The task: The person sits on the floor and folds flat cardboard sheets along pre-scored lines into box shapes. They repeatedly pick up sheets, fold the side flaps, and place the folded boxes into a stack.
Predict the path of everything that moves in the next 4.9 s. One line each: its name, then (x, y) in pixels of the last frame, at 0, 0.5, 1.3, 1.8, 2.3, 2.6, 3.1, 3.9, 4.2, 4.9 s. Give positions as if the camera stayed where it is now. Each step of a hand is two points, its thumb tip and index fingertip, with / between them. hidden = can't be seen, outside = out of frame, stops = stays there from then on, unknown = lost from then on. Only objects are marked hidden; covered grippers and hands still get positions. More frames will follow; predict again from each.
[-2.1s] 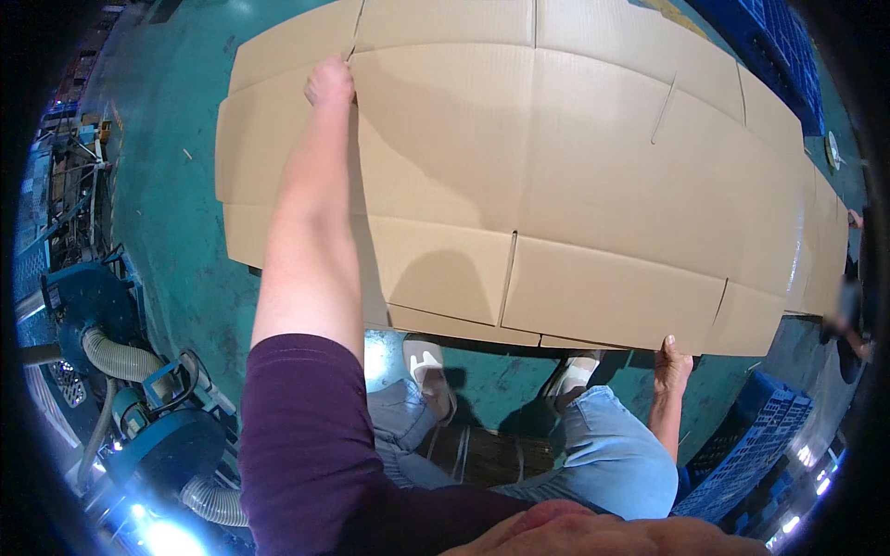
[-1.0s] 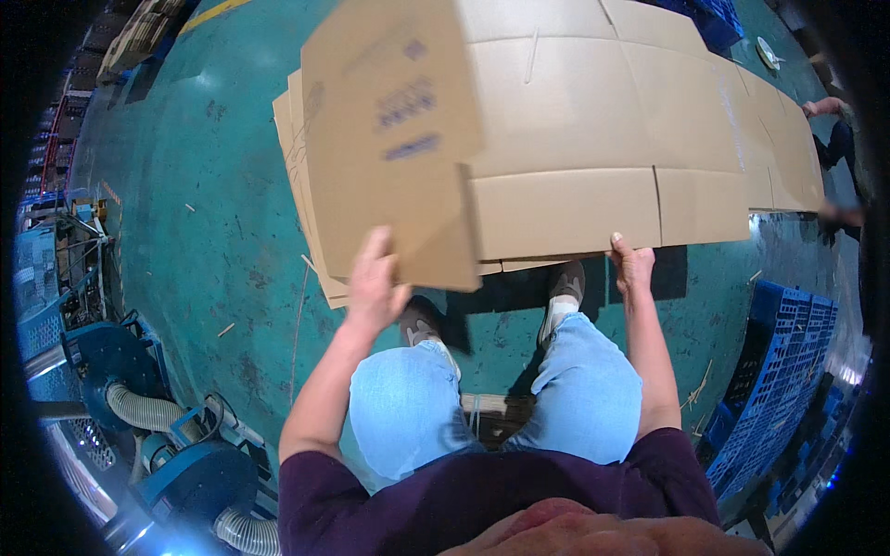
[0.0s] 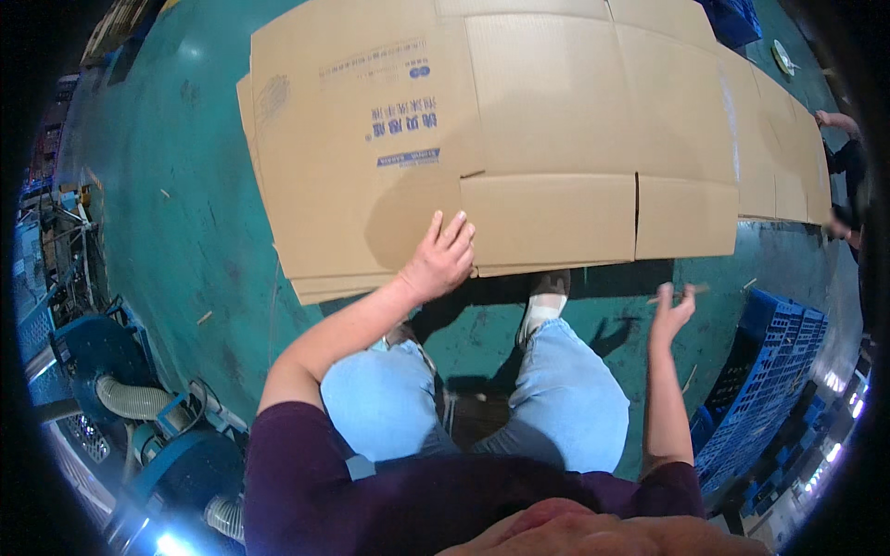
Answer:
printed cardboard box sheet: (473, 111) (452, 111) (457, 124) (462, 146) (450, 142) (453, 142) (440, 130) (449, 121) (462, 124) (458, 113)
printed cardboard box sheet: (776, 150) (776, 150) (776, 150) (776, 150) (776, 150) (776, 150) (776, 150) (776, 150) (776, 150) (759, 165)
thin cardboard scrap strip: (677, 293) (696, 317) stops
left hand: (469, 265)/(468, 244) (463, 267)/(462, 243) (307, 139)/(277, 138) (253, 119)/(267, 133) (249, 127)/(251, 147) (335, 153)/(308, 134) (479, 285)/(474, 240) (474, 282)/(471, 248) (471, 283)/(466, 247) (463, 277)/(457, 241)
right hand: (664, 285)/(687, 284) (628, 267)/(632, 235) (591, 127)/(624, 104) (597, 72)/(608, 75) (586, 62)/(637, 75) (583, 59)/(613, 68) (573, 58)/(614, 61) (468, 236)/(460, 224) (658, 188)/(671, 162) (767, 238)/(776, 228)

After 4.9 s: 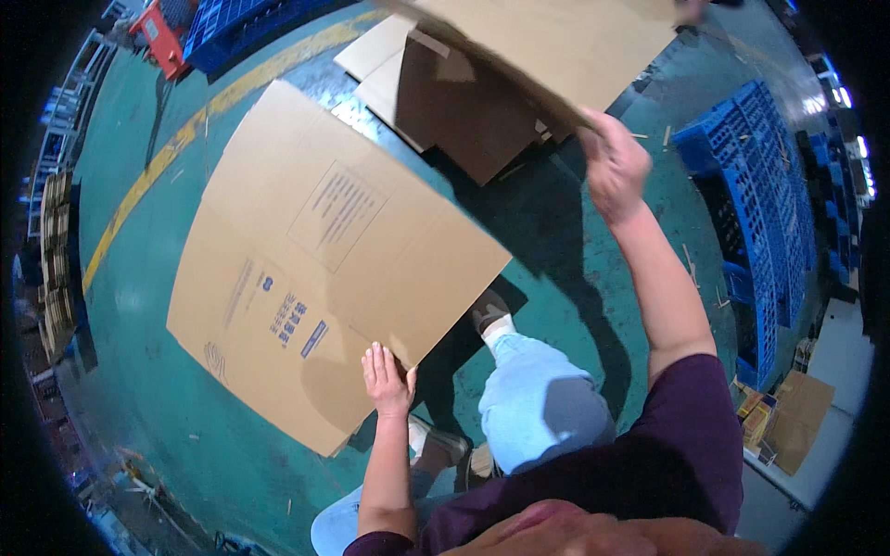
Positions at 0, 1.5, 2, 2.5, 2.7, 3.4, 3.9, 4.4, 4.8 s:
printed cardboard box sheet: (556, 56) (363, 225) (322, 269) (323, 258) (329, 263) (318, 278) (324, 267) (329, 271) (323, 283)
left hand: (413, 367)/(385, 349) (417, 347)/(394, 332) (430, 358)/(407, 346) (421, 349)/(402, 324) (433, 345)/(410, 323) (430, 344)/(410, 329) (383, 345)/(350, 334) (212, 369)/(227, 362) (211, 371)/(228, 377)
right hand: (586, 130)/(585, 112) (422, 350)/(413, 337) (363, 398)/(363, 394) (412, 392)/(422, 399) (502, 302)/(504, 311) (461, 314)/(423, 300) (446, 307)/(410, 287) (359, 126)/(372, 113) (350, 141)/(382, 109)

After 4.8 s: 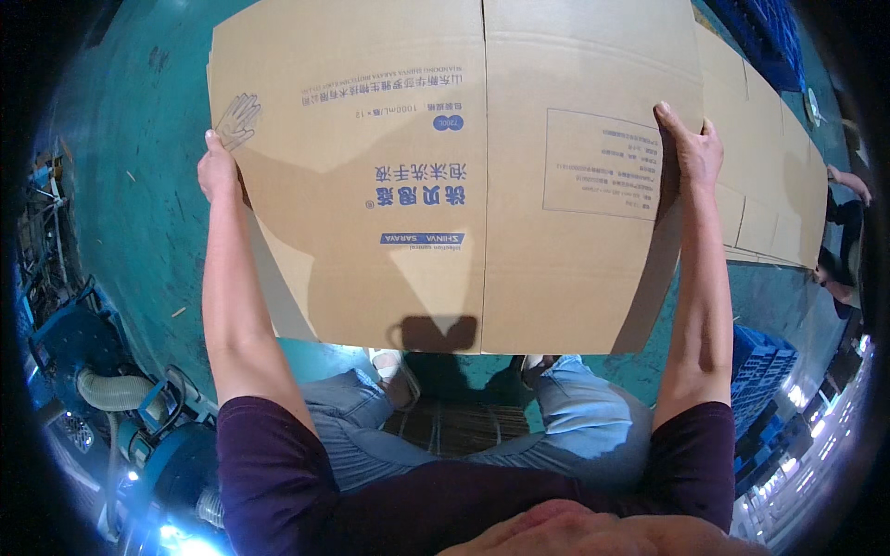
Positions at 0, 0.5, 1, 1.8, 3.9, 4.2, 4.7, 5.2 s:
printed cardboard box sheet: (470, 167) (466, 156) (468, 163) (319, 368) stops
printed cardboard box sheet: (765, 160) (765, 160) (765, 160) (739, 185) (553, 189) (485, 147) (475, 147) (438, 150)
left hand: (210, 131)/(223, 149) (204, 108)/(216, 120) (236, 93)/(227, 98) (466, 331)/(482, 304) (441, 288)/(448, 271) (473, 374)/(484, 367) (445, 323)/(455, 302) (454, 305)/(456, 286)
right hand: (658, 107)/(685, 112) (653, 104)/(688, 117) (649, 101)/(688, 115) (667, 232)/(688, 221) (417, 388)/(421, 353) (392, 314)/(390, 324) (710, 300)/(705, 294) (511, 342)/(503, 313)

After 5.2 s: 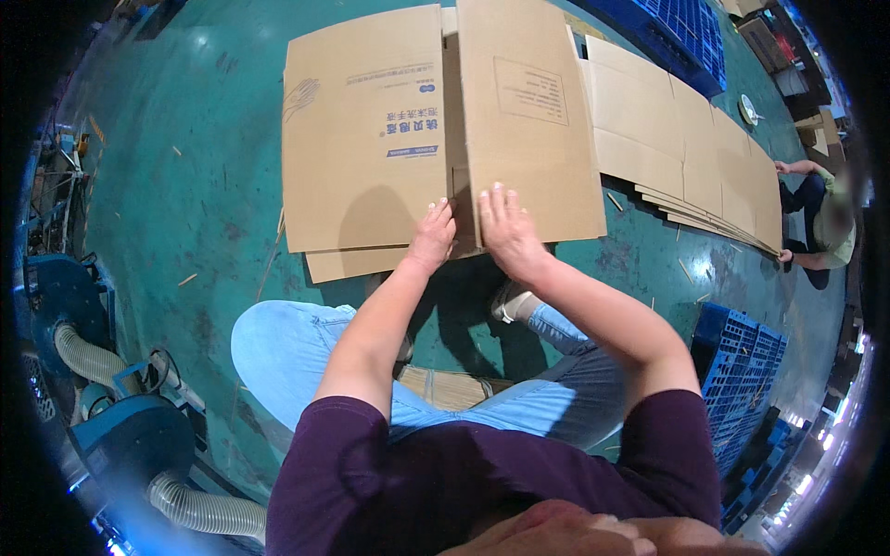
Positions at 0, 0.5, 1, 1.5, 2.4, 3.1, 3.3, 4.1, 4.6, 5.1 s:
printed cardboard box sheet: (681, 139) (681, 139) (681, 139) (672, 148) (659, 171) (529, 117) (498, 128) (482, 128) (485, 128) (461, 121)
left hand: (453, 240)/(456, 219) (456, 242)/(459, 222) (449, 247)/(450, 226) (435, 252)/(434, 232) (434, 251)/(435, 230) (443, 244)/(442, 220) (452, 248)/(447, 221) (481, 230)/(487, 201) (476, 244)/(476, 216) (476, 237)/(478, 204)
right hand: (499, 226)/(492, 193) (489, 230)/(478, 201) (585, 170)/(589, 156) (602, 171)/(607, 158) (650, 215)/(646, 216) (529, 223)/(528, 204) (419, 240)/(420, 236) (437, 283)/(454, 291) (686, 208)/(682, 209) (532, 212)/(517, 187)

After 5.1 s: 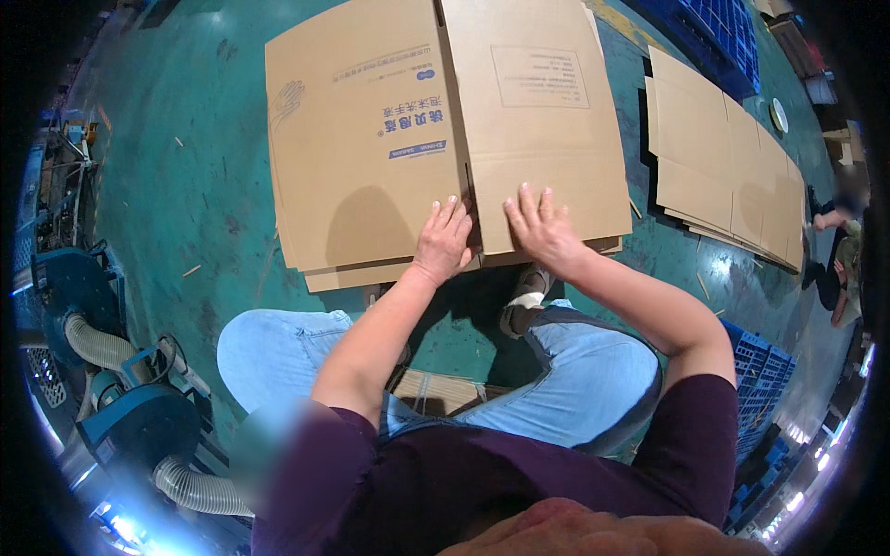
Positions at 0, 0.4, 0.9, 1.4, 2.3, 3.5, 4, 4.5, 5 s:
printed cardboard box sheet: (448, 125) (457, 139) (457, 157) (460, 161) (456, 143) (455, 141) (463, 136) (471, 121) (471, 121)
left hand: (471, 248)/(472, 213) (477, 272)/(481, 238) (281, 127)/(274, 135) (268, 117)/(269, 141) (457, 273)/(454, 225) (483, 275)/(483, 235) (471, 274)/(474, 239) (459, 277)/(455, 244) (462, 275)/(459, 242)
right hand: (532, 227)/(516, 198) (533, 256)/(518, 228) (589, 84)/(599, 90) (587, 84)/(615, 81) (487, 269)/(479, 260) (622, 104)/(623, 114) (635, 147)/(636, 148) (654, 201)/(664, 193) (672, 197)/(676, 195)

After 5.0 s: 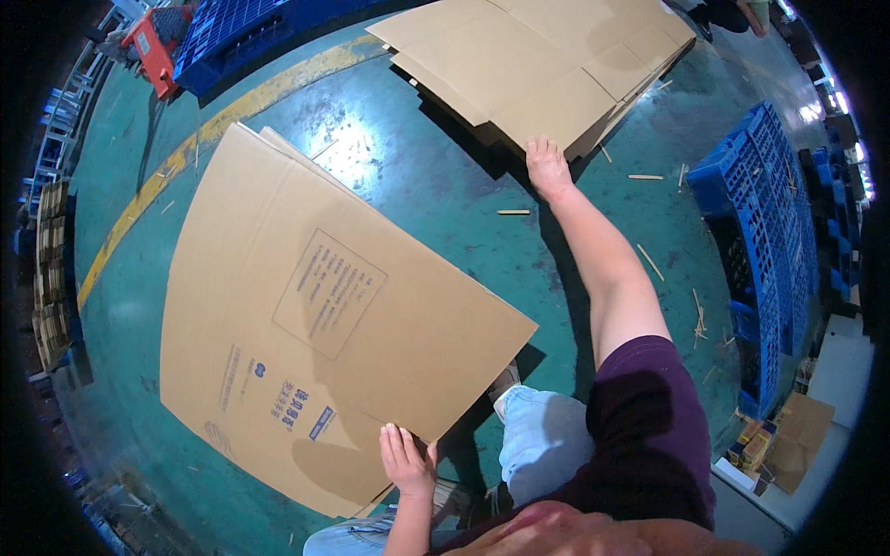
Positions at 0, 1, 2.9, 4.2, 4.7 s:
printed cardboard box sheet: (535, 63) (524, 150) (290, 489) (281, 398) (308, 389)
left hand: (432, 441)/(403, 430) (432, 438)/(404, 426) (423, 421)/(407, 413) (221, 439)/(239, 443) (280, 303)/(237, 296)
right hand: (536, 152)/(536, 146) (550, 212)/(556, 206) (475, 384)/(441, 384) (347, 222)/(372, 172) (352, 221)/(371, 167)

